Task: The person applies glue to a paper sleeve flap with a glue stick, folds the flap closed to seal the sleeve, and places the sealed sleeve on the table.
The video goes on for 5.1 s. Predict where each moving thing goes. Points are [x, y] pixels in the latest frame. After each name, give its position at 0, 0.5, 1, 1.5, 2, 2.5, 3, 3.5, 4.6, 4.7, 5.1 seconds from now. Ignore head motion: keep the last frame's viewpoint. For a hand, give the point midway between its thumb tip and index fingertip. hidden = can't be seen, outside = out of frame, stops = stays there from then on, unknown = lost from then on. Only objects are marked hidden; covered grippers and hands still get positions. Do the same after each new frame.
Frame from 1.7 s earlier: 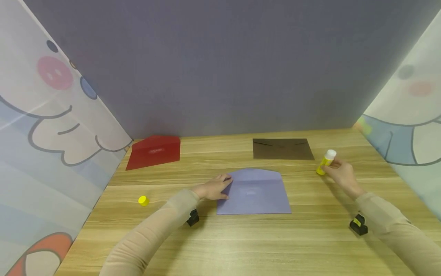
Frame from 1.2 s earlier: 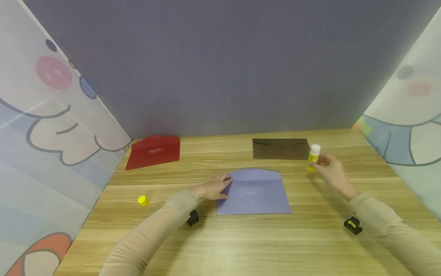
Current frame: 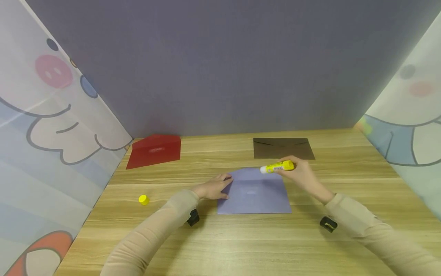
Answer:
yellow glue stick: [277, 167] [265, 172] [251, 178] [245, 179] [245, 180] [253, 180] [262, 180] [260, 180] [242, 181] [243, 180] [254, 179]
right hand: [279, 169] [264, 173] [250, 179] [242, 181] [241, 182] [251, 182] [260, 183] [259, 183] [239, 182] [240, 182] [252, 181]

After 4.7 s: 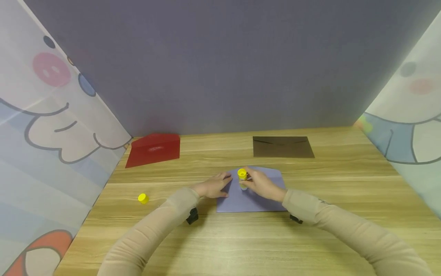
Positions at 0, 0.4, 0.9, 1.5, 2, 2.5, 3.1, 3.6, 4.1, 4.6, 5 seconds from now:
yellow glue stick: [243, 179] [254, 178] [262, 179] [269, 182] [271, 183] [280, 179] [298, 172] [316, 170] [324, 170] stops
right hand: [240, 181] [252, 180] [260, 181] [271, 187] [280, 185] [282, 183] [302, 173] [322, 171] [329, 170] stops

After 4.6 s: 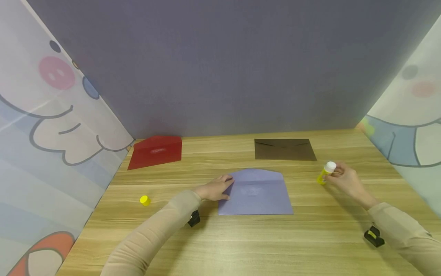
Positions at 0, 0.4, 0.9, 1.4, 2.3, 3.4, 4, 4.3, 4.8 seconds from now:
right hand: [332, 173] [332, 174] [337, 163] [317, 159] [279, 185] [275, 189] [275, 187] [275, 191] [273, 195]

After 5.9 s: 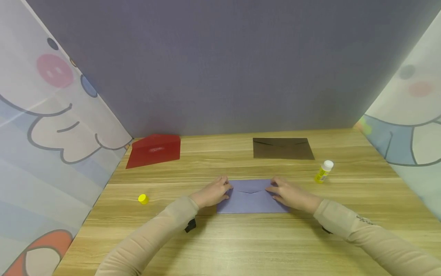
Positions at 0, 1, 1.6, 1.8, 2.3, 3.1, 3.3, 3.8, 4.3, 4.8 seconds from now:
right hand: [271, 197] [248, 199] [244, 204] [246, 204] [256, 203] [261, 200] [251, 202] [243, 204] [248, 203] [255, 203]

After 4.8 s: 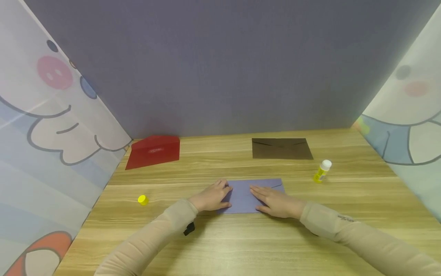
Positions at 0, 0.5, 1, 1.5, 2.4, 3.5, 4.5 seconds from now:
purple paper envelope: [252, 196] [252, 196] [252, 196] [253, 196] [252, 195] [252, 188] [251, 159]
left hand: [231, 201] [231, 200] [229, 201] [221, 191] [214, 195] [216, 191] [220, 163]
right hand: [254, 203] [263, 200] [272, 195] [283, 183] [291, 187] [288, 186] [283, 158]

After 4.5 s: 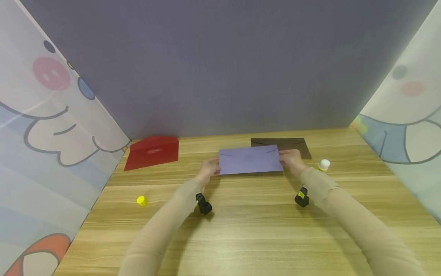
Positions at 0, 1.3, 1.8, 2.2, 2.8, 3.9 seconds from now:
purple paper envelope: [250, 159] [251, 147] stops
left hand: [219, 164] [224, 149] [226, 150] [227, 155] [224, 154] [174, 152]
right hand: [282, 157] [282, 148] [279, 148] [276, 149] [276, 150] [271, 170]

